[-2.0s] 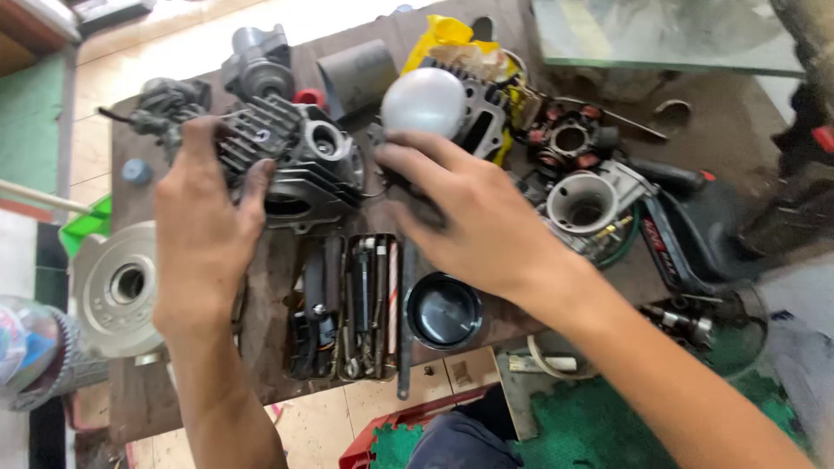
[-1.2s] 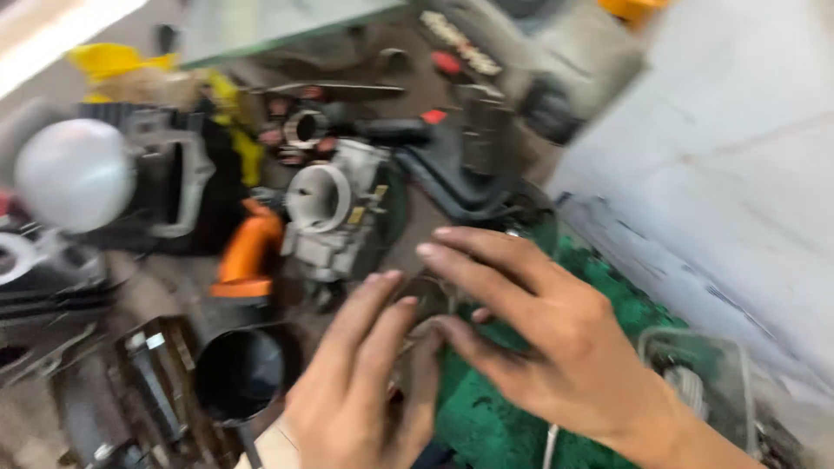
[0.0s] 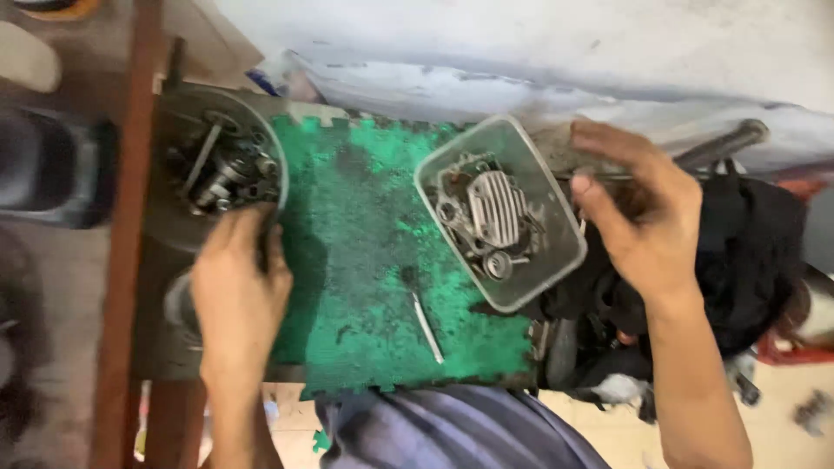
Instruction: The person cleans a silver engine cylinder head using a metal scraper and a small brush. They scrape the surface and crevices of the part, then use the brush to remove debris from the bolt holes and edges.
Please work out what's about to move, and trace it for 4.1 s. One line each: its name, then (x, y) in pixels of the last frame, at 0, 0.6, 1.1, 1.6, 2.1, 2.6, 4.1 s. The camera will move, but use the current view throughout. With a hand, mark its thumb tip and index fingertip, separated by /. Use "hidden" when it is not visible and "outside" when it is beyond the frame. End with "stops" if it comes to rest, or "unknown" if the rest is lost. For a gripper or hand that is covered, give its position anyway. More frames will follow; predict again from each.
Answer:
silver finned cylinder head cover: (495, 208) (495, 208) (509, 222) (368, 267) (323, 282) (359, 391) (376, 250)
small white-handled brush: (424, 317) (424, 317) (424, 317) (424, 317) (424, 317) hidden (385, 253)
round clear tub of engine parts: (215, 169) (235, 203) (223, 195) stops
rectangular clear container of gaskets: (500, 212) (500, 212) (500, 212) (500, 212) (476, 197) (481, 191) (481, 191)
left hand: (275, 233)/(273, 214) (261, 242)/(255, 225) (476, 315)/(479, 295) (280, 221)/(399, 192) (246, 233)/(357, 207) (244, 351)/(385, 287) (391, 286)/(346, 242)
right hand: (578, 177)/(585, 141) (477, 206)/(468, 168) (515, 273)/(493, 178) (480, 314)/(502, 254) (462, 273)/(453, 255) (413, 335)/(410, 307) (388, 259)/(391, 253)

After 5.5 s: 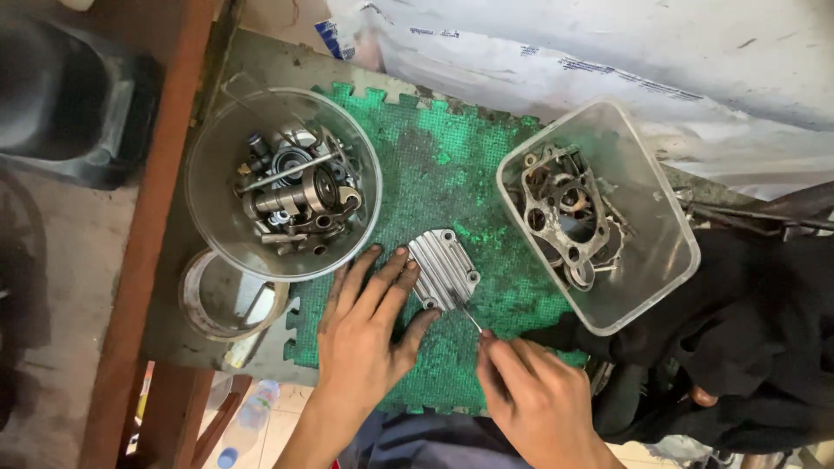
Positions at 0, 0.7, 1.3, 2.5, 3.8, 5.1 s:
small white-handled brush: (472, 320) (558, 323) (490, 310) (470, 324) (516, 365) (474, 317)
left hand: (430, 315)/(411, 268) (448, 317)/(415, 288) (435, 326)/(422, 272) (433, 315)/(418, 268) (436, 312)/(417, 267) (441, 310)/(418, 269)
right hand: (483, 352)/(489, 345) (584, 344)/(588, 331) (497, 338)/(503, 304) (486, 364)/(481, 319) (538, 394)/(540, 362) (490, 343)/(487, 309)

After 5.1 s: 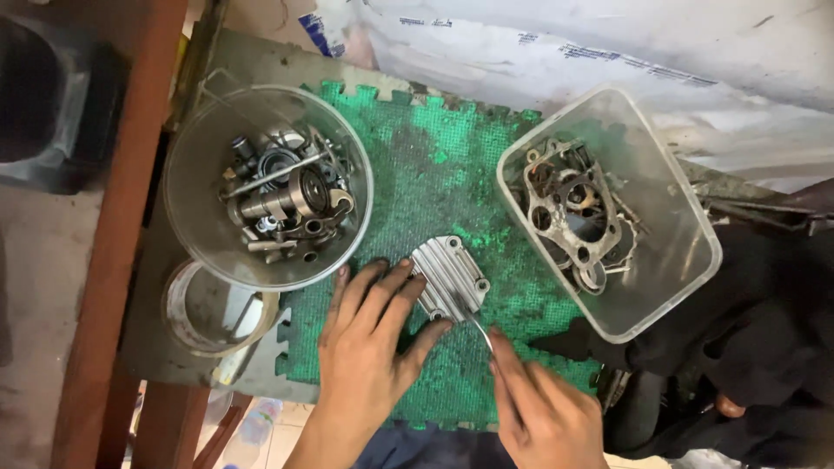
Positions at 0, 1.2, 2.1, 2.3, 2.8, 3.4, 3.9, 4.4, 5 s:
silver finned cylinder head cover: (448, 278) (449, 281) (443, 303) (450, 305) (462, 309) (460, 305) (457, 303) (457, 307) (462, 308)
small white-handled brush: (480, 331) (464, 305) (548, 345) (541, 336) (512, 329) (471, 298) (462, 293) (464, 297) (493, 370)
left hand: (444, 325)/(419, 281) (443, 327)/(419, 284) (473, 344)/(413, 320) (456, 355)/(426, 336) (489, 380)/(459, 336) (441, 369)/(446, 340) stops
right hand: (497, 359)/(494, 323) (478, 344)/(475, 304) (552, 372)/(559, 342) (540, 352)/(545, 322) (513, 343)/(519, 306) (480, 348)/(480, 308) (474, 341)/(473, 297) (475, 345)/(476, 303) (520, 417)/(515, 367)

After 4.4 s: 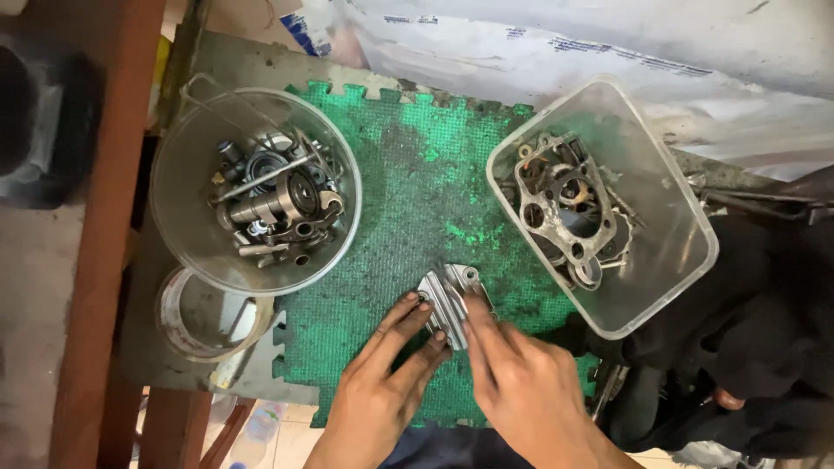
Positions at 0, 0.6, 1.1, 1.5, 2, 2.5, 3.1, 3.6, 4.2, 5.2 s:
small white-handled brush: (459, 292) (492, 363) (499, 378) (498, 380) (495, 377) (471, 321) (488, 352) (509, 352) (501, 358) (466, 303)
left hand: (440, 362)/(442, 335) (439, 362)/(443, 335) (448, 355)/(429, 320) (450, 353)/(429, 314) (449, 351)/(428, 312) (448, 346)/(425, 307) (450, 348)/(427, 310) (454, 352)/(436, 305) (453, 353)/(443, 302) (450, 354)/(442, 302)
right hand: (471, 340)/(471, 298) (520, 409)/(513, 359) (503, 389)/(506, 356) (512, 406)/(520, 386) (512, 407)/(519, 390) (476, 349)/(480, 330) (513, 397)/(519, 383) (521, 372)/(531, 359) (516, 385)/(518, 358) (482, 337)/(480, 325)

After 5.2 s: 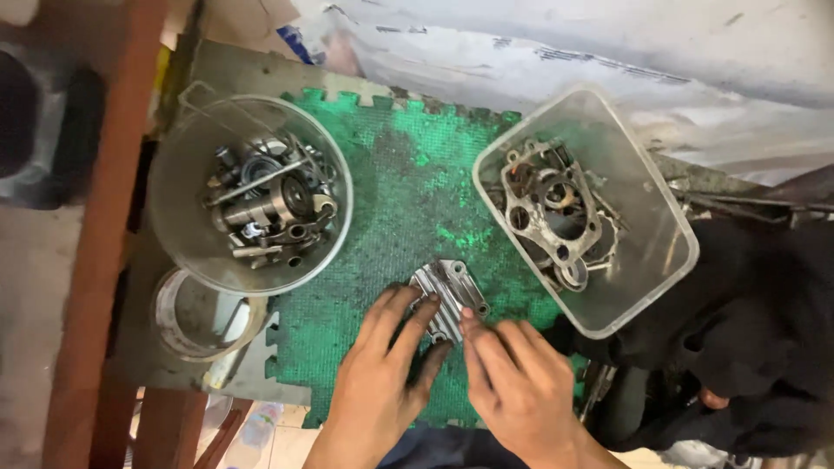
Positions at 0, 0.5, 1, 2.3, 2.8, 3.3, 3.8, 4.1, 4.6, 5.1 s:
small white-handled brush: (456, 302) (470, 318) (467, 306) (493, 352) (494, 349) (493, 350) (474, 331) (472, 327) (488, 340) (489, 348)
left hand: (441, 352)/(433, 301) (443, 352)/(434, 309) (443, 350)/(420, 308) (447, 352)/(419, 320) (447, 350)/(418, 316) (449, 352)/(418, 321) (446, 351)/(419, 315) (447, 352)/(419, 315) (447, 351)/(416, 322) (444, 351)/(413, 320)
right hand: (471, 336)/(469, 324) (489, 354)/(480, 331) (482, 346)/(472, 322) (521, 395)/(508, 365) (518, 392)/(512, 367) (520, 393)/(509, 362) (496, 398)/(486, 348) (496, 382)/(483, 342) (518, 385)/(508, 359) (521, 399)/(505, 365)

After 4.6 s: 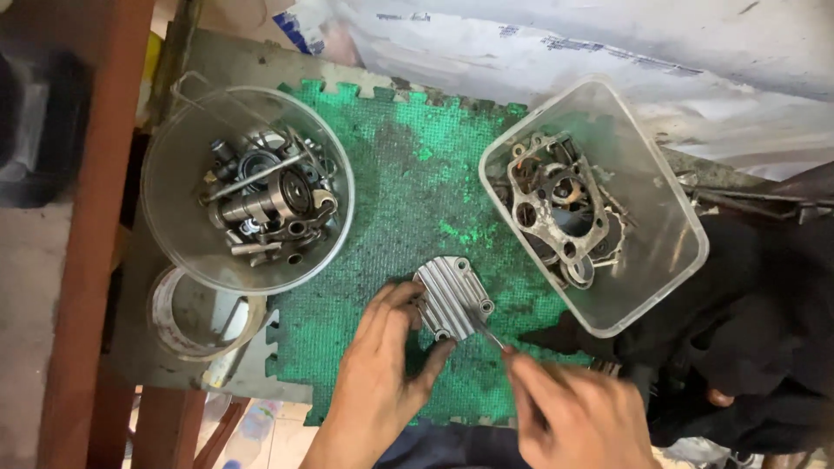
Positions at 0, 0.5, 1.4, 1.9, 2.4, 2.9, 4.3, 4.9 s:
small white-handled brush: (490, 336) (491, 344) (441, 284) (455, 301) (461, 318) (470, 329) (473, 338) (451, 293)
right hand: (520, 382)/(510, 356) (523, 395)/(507, 361) (465, 331)/(453, 306) (475, 344)/(464, 315) (484, 359)/(472, 329) (496, 375)/(481, 342) (501, 383)/(481, 342) (475, 341)/(464, 312)

